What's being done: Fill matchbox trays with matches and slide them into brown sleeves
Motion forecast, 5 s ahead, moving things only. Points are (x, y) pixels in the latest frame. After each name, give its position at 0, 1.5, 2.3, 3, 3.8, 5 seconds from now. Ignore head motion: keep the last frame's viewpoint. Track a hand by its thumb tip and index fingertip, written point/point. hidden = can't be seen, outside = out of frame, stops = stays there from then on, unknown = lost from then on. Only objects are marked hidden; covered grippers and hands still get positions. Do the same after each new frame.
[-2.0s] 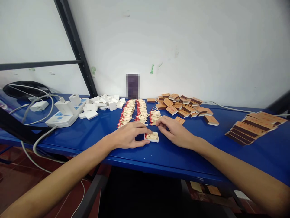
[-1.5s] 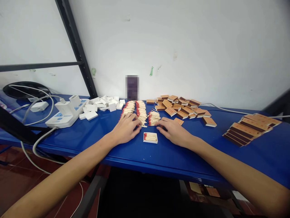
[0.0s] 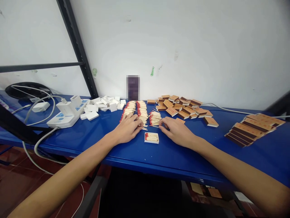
left hand: (142, 127)/(142, 127) (141, 126)/(142, 127) (141, 127)/(138, 128) (155, 132)/(151, 132) (146, 126)/(145, 129) (149, 143)/(147, 135)
right hand: (161, 126)/(161, 128) (159, 125)/(157, 126) (160, 126)/(160, 128) (160, 128)/(162, 130) (157, 132)/(158, 134) (158, 130)/(159, 134)

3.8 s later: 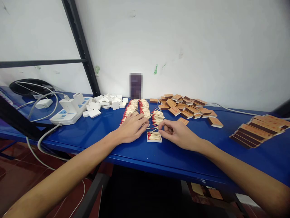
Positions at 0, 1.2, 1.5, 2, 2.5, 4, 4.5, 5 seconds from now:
brown matchbox sleeve: (183, 122) (183, 122) (183, 122) (182, 123) (182, 123) (168, 137) (163, 139) (159, 144)
left hand: (149, 125)/(147, 127) (151, 142)/(149, 134) (151, 142)/(152, 134) (151, 141)/(152, 135) (151, 140)/(154, 135) (149, 141)/(157, 137) (153, 144)/(162, 127) (153, 155)/(155, 134)
right hand: (159, 131)/(160, 133) (160, 129)/(162, 133) (160, 131)/(162, 133) (172, 122)/(168, 122) (185, 127)/(176, 122) (168, 142)/(165, 136) (162, 144)/(159, 138) (160, 152)/(154, 143)

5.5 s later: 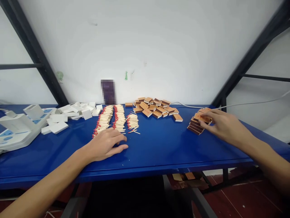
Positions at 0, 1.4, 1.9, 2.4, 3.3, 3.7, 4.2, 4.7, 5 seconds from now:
brown matchbox sleeve: (157, 114) (157, 115) (158, 124) stops
white matchbox tray: (58, 127) (58, 127) (58, 127) (59, 126) (126, 151) stops
red-tipped match: hidden hidden hidden hidden (132, 134) (129, 142) (127, 154) hidden hidden
red-tipped match: hidden hidden hidden hidden (130, 139) (130, 139) (133, 140) (125, 148) hidden
right hand: (201, 120)/(198, 117) (159, 119)/(156, 117) (159, 126)/(157, 123) (136, 133)/(138, 135) (136, 133)/(139, 137) (134, 138)/(138, 142) (135, 137)/(135, 138) (131, 145)/(136, 149) (137, 129)/(139, 131)

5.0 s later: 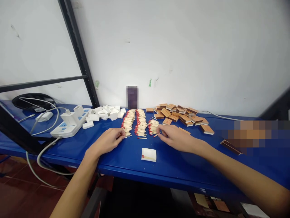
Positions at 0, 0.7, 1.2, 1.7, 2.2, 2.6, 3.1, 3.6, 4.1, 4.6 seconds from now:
white matchbox tray: (149, 155) (149, 155) (149, 155) (149, 155) (149, 155) (149, 155) (148, 156) (147, 154) (147, 152) (143, 150)
left hand: (124, 135)/(123, 139) (125, 136)/(123, 140) (134, 137)/(133, 140) (126, 134)/(124, 136) (121, 137)/(121, 141) (130, 141)/(129, 145) (153, 161)/(151, 152) (147, 161)/(149, 152) (147, 158)/(147, 149) (143, 157)/(143, 147)
right hand: (160, 135)/(161, 137) (158, 134)/(159, 138) (155, 141)/(156, 144) (157, 134)/(157, 135) (154, 142)/(156, 145) (159, 140)/(158, 142) (156, 151)/(157, 152) (157, 147)/(159, 149) (159, 149)/(163, 152) (152, 145)/(150, 146)

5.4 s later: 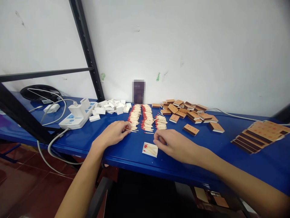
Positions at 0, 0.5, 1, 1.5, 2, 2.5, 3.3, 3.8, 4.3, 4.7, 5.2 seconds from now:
white matchbox tray: (150, 150) (150, 150) (150, 150) (150, 150) (149, 149) (151, 147) stops
red-tipped match: (150, 133) (150, 134) (153, 139) hidden hidden hidden hidden hidden hidden hidden hidden
left hand: (130, 130)/(129, 131) (134, 127)/(133, 130) (133, 130)/(132, 130) (127, 130)/(127, 132) (129, 130)/(128, 133) (150, 145)/(148, 147) (150, 152)/(151, 147) (150, 152)/(150, 147) (156, 156)/(151, 148) (149, 149)/(149, 145) (150, 151)/(148, 142)
right hand: (155, 140)/(158, 144) (154, 133)/(155, 136) (158, 140)/(160, 144) (158, 147)/(155, 148) (152, 146)/(150, 144) (164, 143)/(165, 138) (154, 143)/(156, 147) (166, 130)/(165, 131) (164, 133)/(166, 136) (165, 130)/(165, 133) (163, 133)/(165, 137)

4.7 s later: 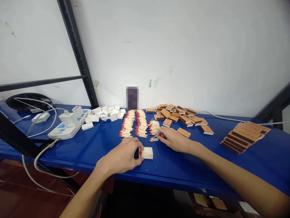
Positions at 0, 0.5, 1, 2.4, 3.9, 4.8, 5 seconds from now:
left hand: (143, 157)/(144, 152) (144, 159)/(142, 149) (125, 138)/(123, 139) (140, 144)/(140, 146) (143, 143)/(142, 146) (127, 137)/(126, 139) (126, 137)/(124, 141)
right hand: (159, 136)/(159, 139) (157, 139)/(160, 143) (155, 136)/(156, 138) (157, 136)/(158, 137) (156, 148)/(159, 151) (158, 137)/(158, 138) (158, 137)/(159, 140)

